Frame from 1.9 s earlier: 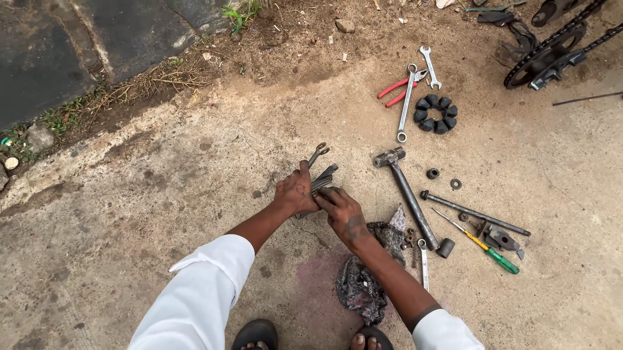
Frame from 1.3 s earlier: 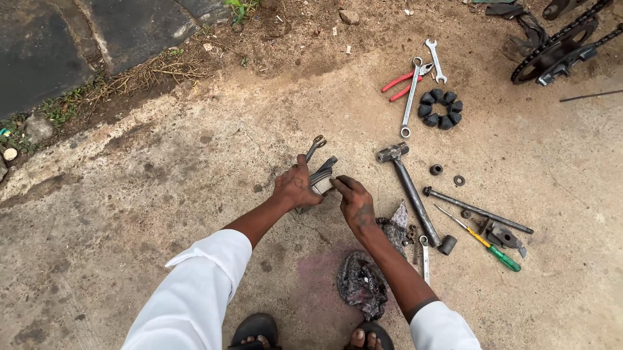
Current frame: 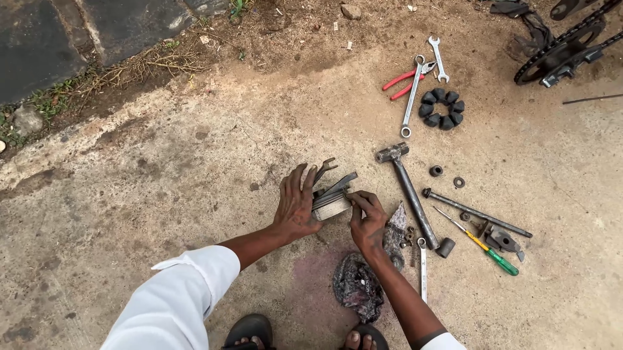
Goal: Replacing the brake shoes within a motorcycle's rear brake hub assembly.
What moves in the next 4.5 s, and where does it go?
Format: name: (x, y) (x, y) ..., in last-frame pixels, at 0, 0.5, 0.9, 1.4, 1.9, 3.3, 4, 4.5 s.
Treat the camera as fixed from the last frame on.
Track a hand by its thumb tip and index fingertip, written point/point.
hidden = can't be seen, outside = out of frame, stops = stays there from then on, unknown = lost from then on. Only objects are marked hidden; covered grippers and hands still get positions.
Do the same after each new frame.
brake panel with brake shoes and lever arm: (329, 198) (325, 195) (323, 186) stops
small piece of sandpaper: (349, 198) (340, 197) (330, 197) hidden hidden hidden hidden hidden
left hand: (324, 224)/(313, 169) (318, 220)/(324, 172) (319, 212)/(320, 173) (319, 212)/(321, 179) (319, 215)/(319, 177) (318, 213)/(319, 170) stops
right hand: (356, 203)/(349, 196) (346, 201)/(338, 196) (345, 207)/(329, 197) (350, 201)/(330, 188) (352, 199)/(329, 186) (350, 195)/(331, 188) (341, 207)/(322, 198) (340, 214)/(323, 205)

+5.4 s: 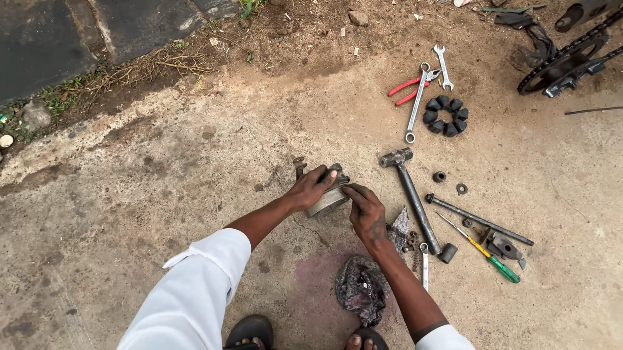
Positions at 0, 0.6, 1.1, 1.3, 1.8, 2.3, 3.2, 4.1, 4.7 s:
brake panel with brake shoes and lever arm: (326, 194) (332, 193) (328, 192) (328, 192) (326, 191) (328, 184) (327, 187) (333, 181) (334, 181)
left hand: (334, 174)/(326, 174) (344, 175)/(331, 167) (341, 171)/(329, 169) (341, 172)/(327, 164) (341, 170)/(326, 163) (339, 163)/(324, 159) (347, 175)/(327, 167) (327, 207)/(329, 161) (328, 209)/(327, 159)
right hand: (355, 197)/(345, 190) (357, 200)/(344, 192) (360, 192)/(345, 184) (358, 196)/(343, 188) (354, 198)/(338, 188) (341, 210)/(328, 202) (356, 190)/(340, 179) (358, 199)/(340, 191) (363, 191)/(348, 179)

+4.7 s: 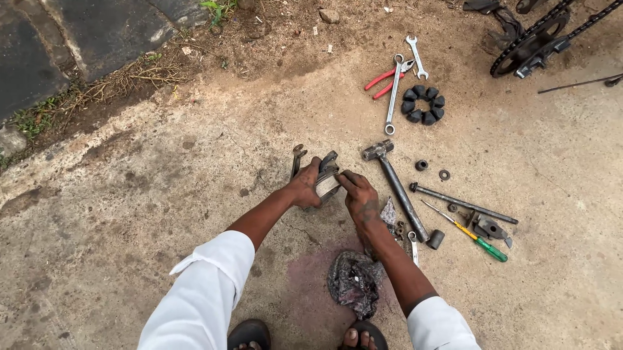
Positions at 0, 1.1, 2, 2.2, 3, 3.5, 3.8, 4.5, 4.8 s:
small piece of sandpaper: (338, 177) (337, 175) hidden hidden hidden hidden hidden (361, 192) (360, 190)
right hand: (353, 187)/(336, 176) (354, 186)/(336, 175) (337, 197)/(324, 196) (351, 188)/(333, 184) (347, 193)/(331, 189) (350, 193)/(333, 189) (355, 190)/(339, 184) (363, 193)/(362, 181) (361, 190)/(364, 184)

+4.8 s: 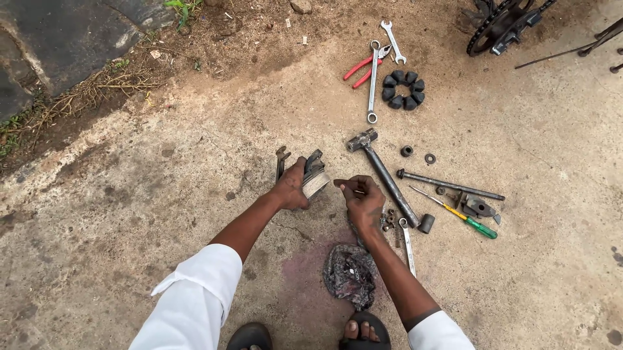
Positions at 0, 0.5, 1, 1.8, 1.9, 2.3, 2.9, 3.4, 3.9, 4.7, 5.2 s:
small piece of sandpaper: (345, 187) (326, 183) (326, 180) hidden hidden hidden hidden (325, 178) (327, 175) (321, 183) (323, 183)
left hand: (305, 205)/(302, 160) (309, 202)/(300, 163) (306, 203)/(301, 163) (310, 197)/(298, 168) (309, 197)/(297, 168) (307, 196)/(295, 163) (310, 199)/(299, 163) (308, 200)/(299, 162) (305, 197)/(295, 158) (309, 202)/(292, 169) (309, 167)/(298, 160)
right hand: (346, 186)/(347, 180) (330, 185)/(326, 182) (329, 183)/(325, 179) (330, 180)/(320, 173) (330, 180)/(320, 175) (326, 193)/(310, 181) (330, 193)/(316, 185) (337, 183)/(324, 177) (335, 183)/(326, 178) (331, 187)/(322, 181) (332, 188)/(321, 182)

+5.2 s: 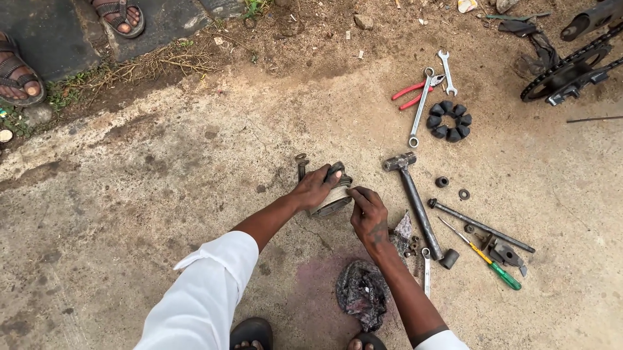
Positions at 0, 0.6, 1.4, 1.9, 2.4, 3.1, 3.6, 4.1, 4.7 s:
small piece of sandpaper: (349, 192) (339, 194) hidden hidden hidden (337, 194) (342, 189) (357, 191) (346, 195)
left hand: (339, 173)/(326, 164) (345, 185)/(331, 171) (340, 184)/(326, 170) (340, 184)/(325, 168) (338, 182)/(321, 164) (335, 182)/(317, 165) (335, 181)/(317, 164) (338, 181)/(318, 162) (341, 182)/(325, 168)
right hand: (357, 198)/(348, 190) (349, 205)/(338, 195) (349, 203)/(334, 198) (347, 203)/(334, 196) (349, 208)/(336, 200) (352, 200)/(340, 192) (357, 192)/(344, 186) (365, 197)/(357, 189) (358, 199)/(347, 190)

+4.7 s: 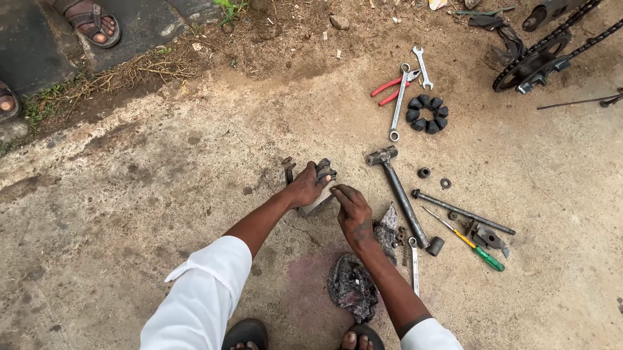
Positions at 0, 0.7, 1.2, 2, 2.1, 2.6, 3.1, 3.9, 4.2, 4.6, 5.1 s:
left hand: (328, 177)/(312, 165) (329, 175)/(315, 164) (328, 176)/(311, 160) (330, 179)/(315, 168) (330, 178)/(314, 167) (331, 178)/(319, 167) (332, 181)/(318, 170) (327, 174)/(315, 163) (328, 174)/(316, 162) (329, 173)/(322, 174) (336, 173)/(327, 173)
right hand: (345, 193)/(334, 185) (345, 197)/(332, 186) (337, 201)/(325, 191) (351, 194)/(344, 188) (348, 197)/(341, 190) (344, 195)/(336, 191) (351, 195)/(339, 189) (349, 190)/(336, 185) (341, 194)/(329, 189) (345, 200)/(328, 192) (334, 202)/(338, 188)

